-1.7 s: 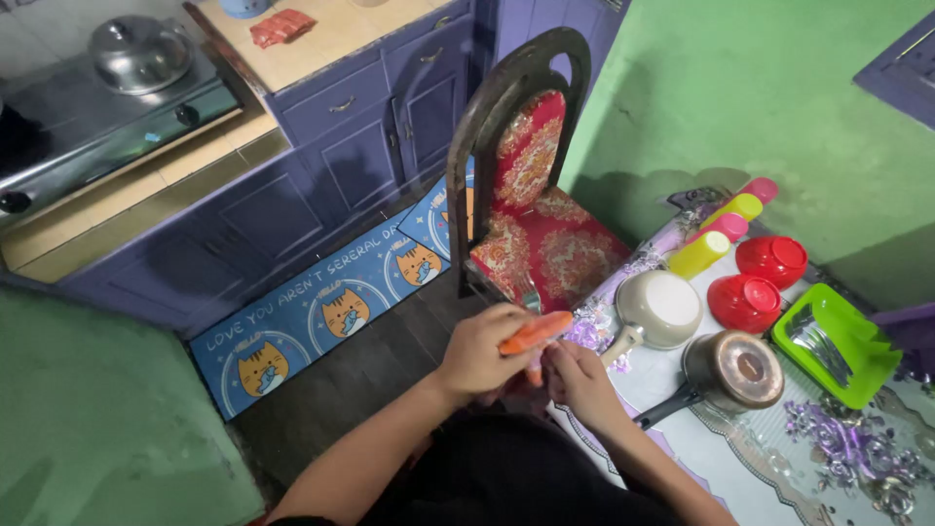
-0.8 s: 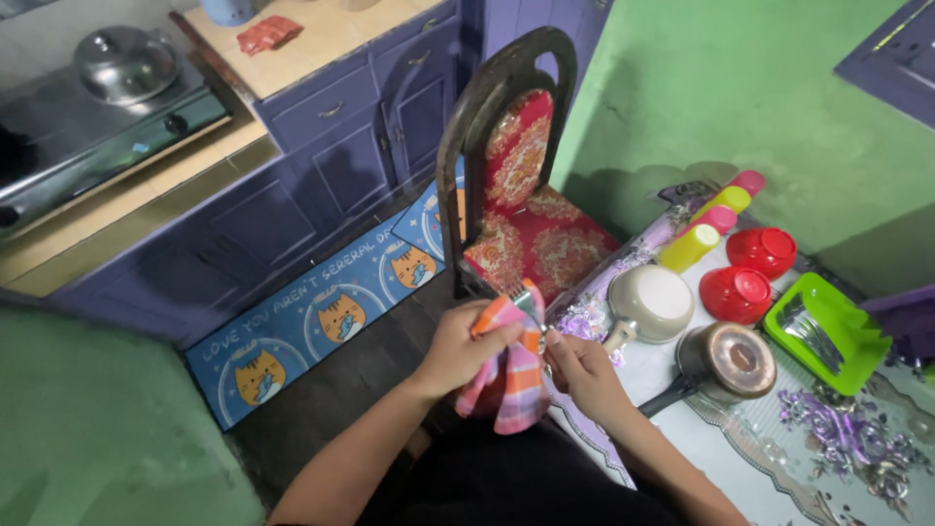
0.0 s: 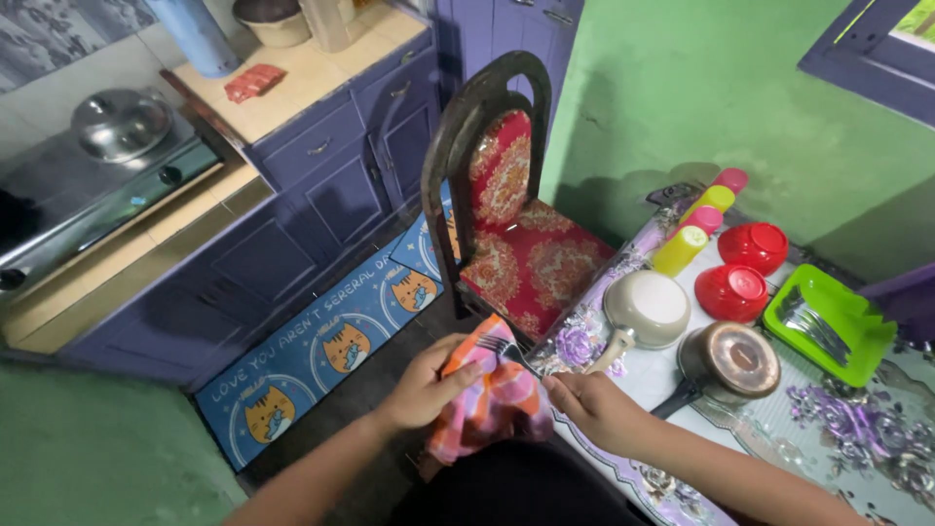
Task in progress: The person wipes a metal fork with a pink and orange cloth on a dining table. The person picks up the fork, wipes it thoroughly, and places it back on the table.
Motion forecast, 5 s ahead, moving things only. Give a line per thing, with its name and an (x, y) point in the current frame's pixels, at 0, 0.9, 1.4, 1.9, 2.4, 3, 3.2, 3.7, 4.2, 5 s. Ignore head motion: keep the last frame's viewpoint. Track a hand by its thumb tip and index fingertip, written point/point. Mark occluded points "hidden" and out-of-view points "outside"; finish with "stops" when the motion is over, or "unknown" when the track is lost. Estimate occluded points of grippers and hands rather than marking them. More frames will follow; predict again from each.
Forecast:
pink and orange checked cloth: (489, 392) (478, 370) (486, 377) (485, 365) (476, 366) (454, 379) (459, 372) (469, 365) stops
metal fork: (523, 362) hidden hidden hidden hidden (524, 337) (525, 339) (523, 338) (525, 338) (518, 350)
left hand: (479, 366)/(490, 349) (466, 330)/(470, 317) (469, 332)/(472, 322) (464, 325)/(464, 302) (457, 329)/(446, 309) (449, 352)/(448, 317) (461, 365)/(465, 325) (473, 339)/(467, 304) (466, 345)/(460, 302) (484, 350)/(474, 308)
right hand: (550, 384)/(563, 412) (502, 369)/(514, 396) (507, 376)/(519, 397) (500, 399)/(514, 403) (531, 385)/(538, 384) (552, 361)/(576, 363) (557, 366)/(576, 366) (539, 368)/(562, 361) (549, 362)/(571, 362) (532, 370)/(564, 371)

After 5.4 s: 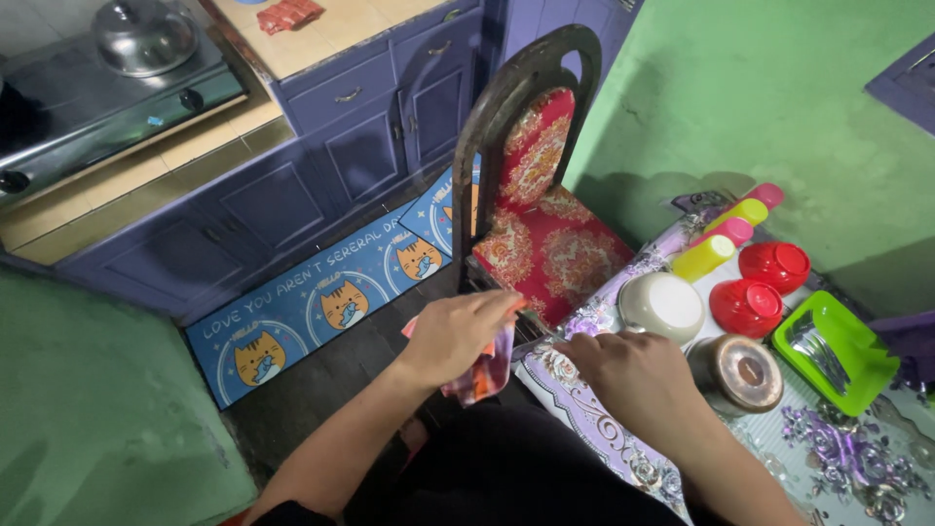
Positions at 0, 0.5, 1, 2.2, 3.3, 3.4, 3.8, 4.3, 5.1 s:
pink and orange checked cloth: (486, 361) (492, 358) (499, 351) (530, 361) (495, 319) (508, 320) (530, 349) (663, 417) (730, 512)
metal fork: (552, 333) (547, 330) (540, 323) hidden (549, 350) (551, 346) (559, 329) (668, 359) (781, 508)
left hand: (514, 319)/(517, 302) (510, 313)/(517, 296) (454, 298)/(455, 303) (514, 310)/(511, 283) (476, 274)/(470, 256) (478, 272)/(470, 253) (533, 298)/(541, 282) (690, 375)/(687, 370) (757, 514)/(802, 480)
right hand: (562, 355)/(590, 357) (556, 353)/(578, 353) (561, 348)/(557, 368) (544, 376)/(547, 385) (545, 360)/(561, 386) (555, 357)/(562, 385) (571, 359)/(569, 396) (643, 420)/(627, 416) (803, 506)/(780, 499)

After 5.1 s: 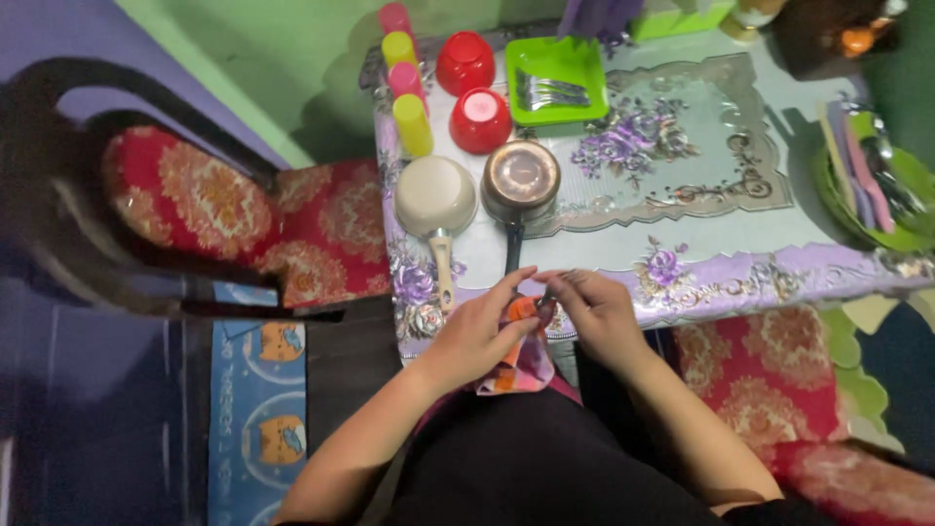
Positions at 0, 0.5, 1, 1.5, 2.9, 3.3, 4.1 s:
pink and orange checked cloth: (520, 351) (541, 405) (569, 376) (632, 314) (592, 258) (614, 248) (634, 244)
metal fork: (545, 300) (600, 369) (637, 367) (688, 291) (584, 224) (616, 208) (630, 209)
left hand: (534, 327)/(534, 266) (559, 385)/(577, 342) (590, 349)/(605, 318) (658, 293)/(667, 267) (599, 250)/(596, 231) (589, 228)/(607, 219) (629, 234)/(636, 224)
right hand: (551, 283)/(542, 291) (632, 362)/(621, 357) (671, 380)/(665, 369) (730, 293)/(723, 285) (622, 248)/(615, 255) (655, 234)/(650, 246) (661, 232)/(666, 260)

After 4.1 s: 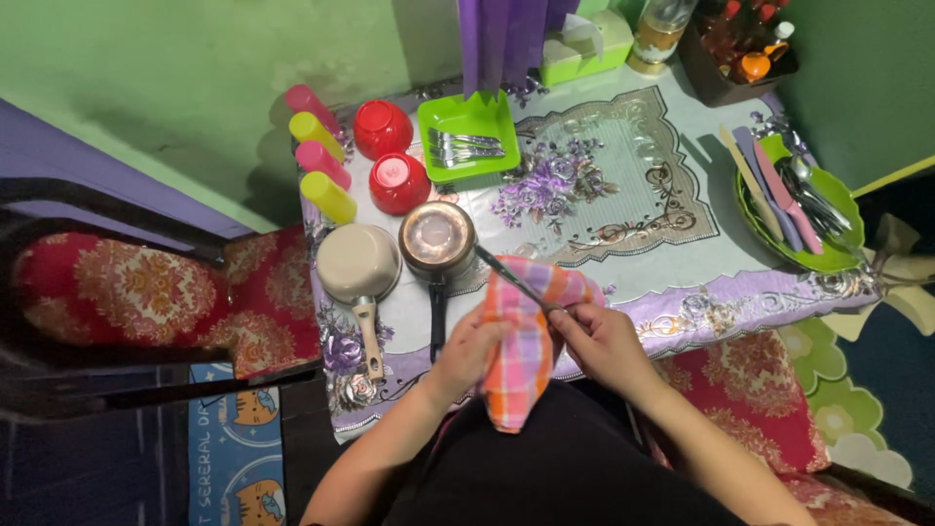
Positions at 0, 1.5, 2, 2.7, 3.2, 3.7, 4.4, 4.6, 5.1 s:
pink and orange checked cloth: (522, 333) (487, 251) (460, 243) (465, 258) (461, 255) (490, 299) (498, 292) (495, 284) (508, 293)
metal fork: (526, 289) hidden (541, 310) (541, 315) (539, 315) (532, 262) (489, 272) (491, 276) (492, 282)
left hand: (515, 323)/(522, 312) (520, 311)/(546, 289) (489, 296)/(508, 271) (481, 304)/(512, 280) (487, 306)/(510, 279) (467, 300)/(465, 250) (496, 304)/(495, 282) (500, 308)/(501, 289) (505, 310)/(505, 297)
right hand: (557, 310)/(566, 337) (555, 311)/(545, 323) (550, 316)/(543, 332) (539, 320)/(541, 343) (541, 314)/(541, 337) (566, 294)/(554, 300) (525, 312)/(521, 315) (528, 313)/(525, 317) (529, 319)/(525, 315)

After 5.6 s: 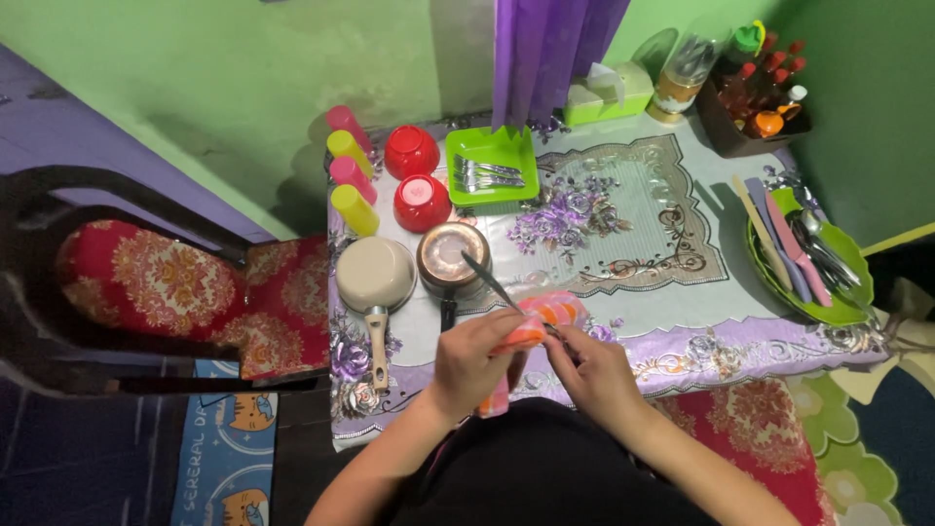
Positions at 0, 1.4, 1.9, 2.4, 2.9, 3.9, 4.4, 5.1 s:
pink and orange checked cloth: (532, 324) (503, 314) (508, 310) (522, 324) (517, 323) (490, 296) (490, 295) (496, 300)
metal fork: (513, 304) (521, 296) (514, 306) (516, 290) (518, 303) (517, 324) stops
left hand: (518, 334)/(526, 320) (510, 310)/(511, 291) (512, 308)/(504, 292) (526, 320)/(524, 305) (515, 315)/(518, 305) (468, 286)/(463, 272) (471, 294)/(464, 278) (476, 297)/(475, 292)
right hand: (548, 345)/(546, 344) (534, 351)/(525, 342) (535, 336)/(531, 363) (542, 328)/(540, 353) (541, 338)/(550, 369) (539, 355)/(539, 382) stops

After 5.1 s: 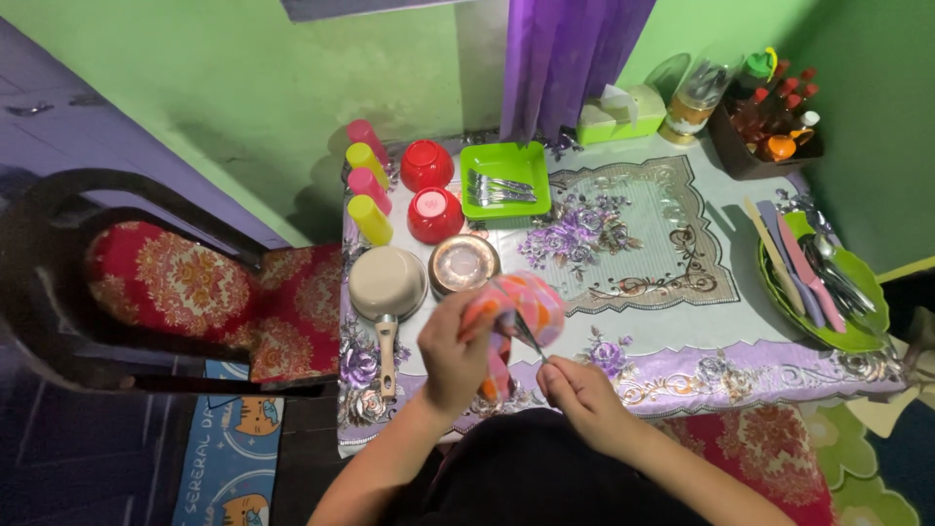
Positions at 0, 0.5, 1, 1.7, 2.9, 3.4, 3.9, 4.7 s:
pink and orange checked cloth: (511, 313) (520, 313) (533, 338) (510, 323) (496, 322) (498, 321) (518, 330) (511, 348)
metal fork: (533, 342) (534, 333) (528, 303) (530, 341) (530, 339) (532, 338) stops
left hand: (492, 309)/(490, 304) (516, 317)/(500, 300) (535, 341)/(527, 325) (490, 308)/(483, 283) (492, 304)/(486, 284) (501, 307)/(492, 286) (530, 329)/(521, 314) (536, 333)/(519, 314)
right hand: (546, 370)/(553, 400) (550, 357)/(554, 390) (553, 344)/(554, 377) (545, 367)/(553, 398) (548, 368)/(558, 400) (551, 366)/(561, 397) (554, 357)/(563, 387) (544, 360)/(566, 363)

